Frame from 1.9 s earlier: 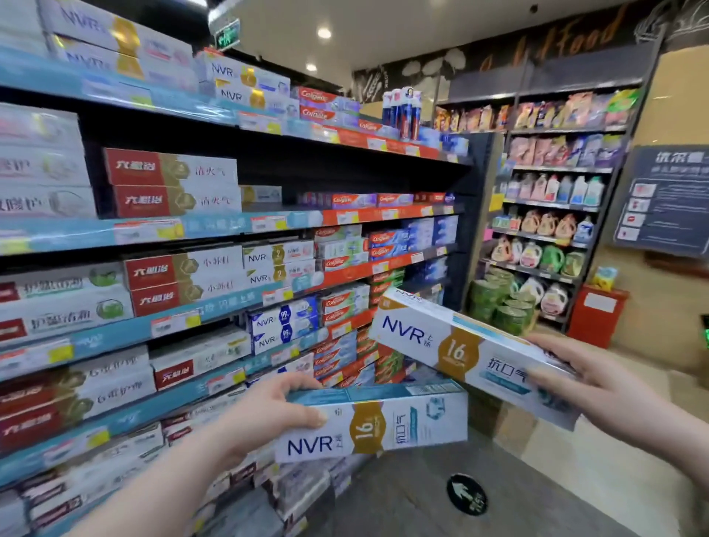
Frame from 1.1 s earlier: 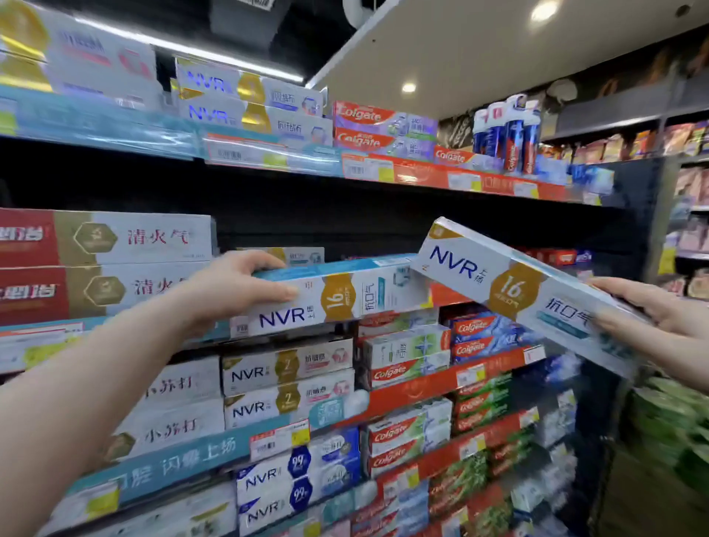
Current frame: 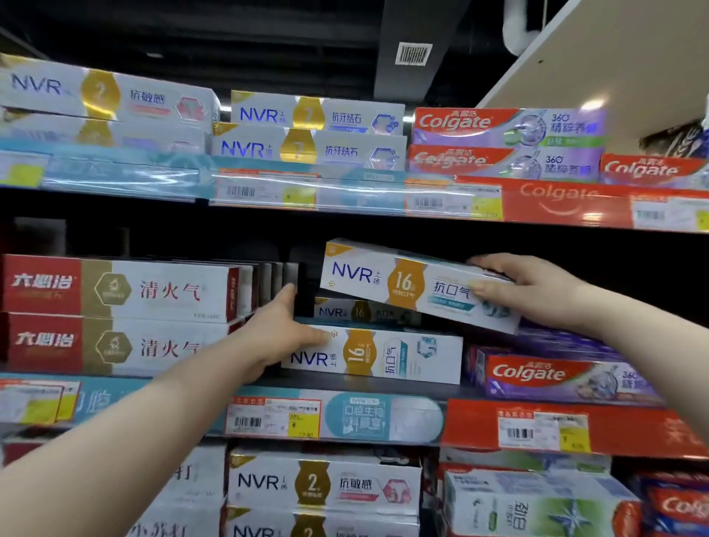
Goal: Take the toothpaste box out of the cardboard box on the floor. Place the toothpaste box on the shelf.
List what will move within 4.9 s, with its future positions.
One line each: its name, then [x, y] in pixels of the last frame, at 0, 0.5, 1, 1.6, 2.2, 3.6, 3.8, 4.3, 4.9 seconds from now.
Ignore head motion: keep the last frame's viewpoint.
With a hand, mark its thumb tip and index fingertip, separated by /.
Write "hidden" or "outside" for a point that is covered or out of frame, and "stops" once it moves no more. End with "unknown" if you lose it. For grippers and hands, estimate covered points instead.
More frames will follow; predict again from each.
white and teal NVR toothpaste box: [419, 286] [377, 306] [375, 305] [364, 299] [361, 296] hidden hidden hidden hidden
white and teal NVR toothpaste box: [371, 353] [370, 353] [368, 353] [360, 342] [358, 336] hidden hidden hidden hidden
left hand: [331, 335]/[296, 280] [314, 345]/[310, 304] [310, 345]/[317, 317] [309, 337]/[307, 312] [306, 329]/[293, 304] unknown
right hand: [467, 284]/[461, 262] [418, 302]/[413, 280] [443, 346]/[447, 265] [422, 332]/[431, 304] [416, 327]/[421, 301] outside unknown

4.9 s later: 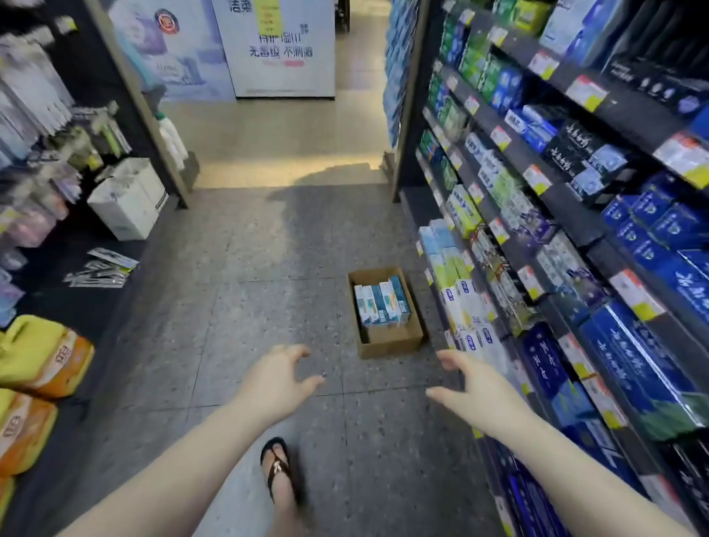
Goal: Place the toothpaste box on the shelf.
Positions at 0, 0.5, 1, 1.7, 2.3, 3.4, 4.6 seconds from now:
white and teal NVR toothpaste box: [399, 295] [399, 295] [399, 295] [399, 295] [399, 295] [417, 288] [413, 289]
left hand: [321, 376]/[309, 351] [298, 247]/[296, 237] [355, 216]/[355, 213] [374, 249]/[380, 249] [371, 279]/[377, 278] [386, 290]/[398, 285] [388, 283]/[398, 279]
right hand: [425, 385]/[435, 344] [369, 275]/[386, 266] [396, 242]/[411, 242] [404, 276]/[412, 278] [396, 304]/[409, 305] [404, 301]/[420, 314] [405, 306]/[418, 305]

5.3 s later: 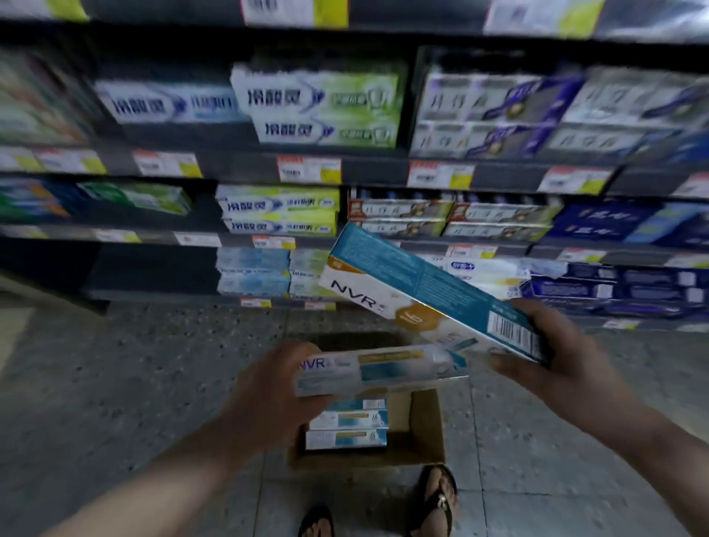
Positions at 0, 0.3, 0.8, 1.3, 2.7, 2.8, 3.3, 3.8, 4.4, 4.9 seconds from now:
white and teal NVR toothpaste box: [380, 370] [573, 403] hidden hidden hidden hidden hidden hidden hidden hidden
left hand: [336, 402]/[323, 366] [483, 459]/[446, 294] unknown

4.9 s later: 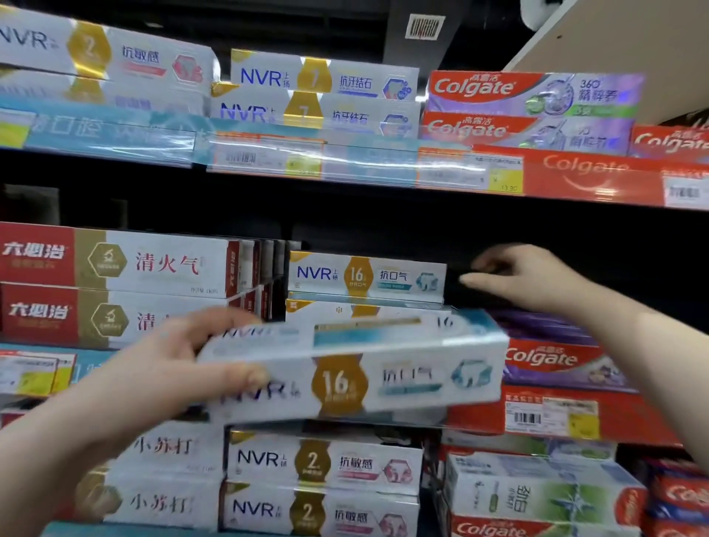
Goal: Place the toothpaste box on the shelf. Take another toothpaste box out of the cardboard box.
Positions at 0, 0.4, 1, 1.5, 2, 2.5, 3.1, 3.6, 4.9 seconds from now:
white and teal NVR toothpaste box: [354, 310] [354, 310] [372, 322] [365, 323] [366, 324] [378, 330] [378, 330] hidden hidden
white and teal NVR toothpaste box: [352, 365] [384, 267] [375, 281] [368, 280] [370, 280] [374, 281] [390, 300] hidden hidden
left hand: [278, 401]/[276, 334] [342, 261]/[331, 249] [320, 294]/[306, 286] [308, 299]/[300, 297] [308, 298]/[303, 296] [331, 295]/[298, 264] [121, 463]/[91, 409] unknown
right hand: [457, 279]/[467, 270] [534, 297]/[544, 293] [435, 301]/[446, 307] [427, 309]/[453, 320] [430, 305]/[456, 322] [438, 291]/[463, 268] [246, 442]/[239, 356] unknown

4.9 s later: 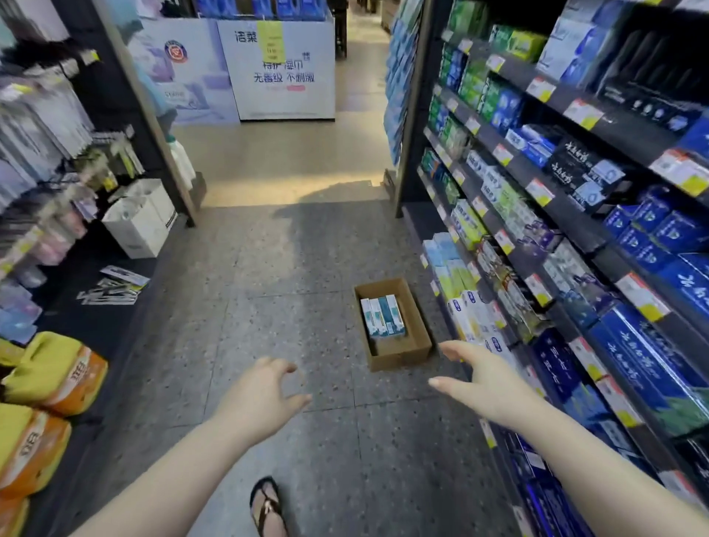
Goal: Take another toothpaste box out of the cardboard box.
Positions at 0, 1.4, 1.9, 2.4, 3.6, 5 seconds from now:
white and teal NVR toothpaste box: [394, 313] [394, 313] [394, 313] [394, 313] [409, 318] [431, 189]
white and teal NVR toothpaste box: [385, 316] [385, 316] [385, 316] [385, 316] [388, 317] [394, 209]
left hand: [311, 391]/[296, 362] [383, 235]/[383, 236] [348, 303]/[354, 296] [373, 297]/[381, 297] [381, 307]/[391, 305] [392, 190]/[413, 206]
right hand: [428, 375]/[436, 337] [410, 250]/[422, 257] [401, 297]/[409, 302] [393, 319]/[406, 321] [402, 330]/[414, 329] [402, 215]/[422, 207]

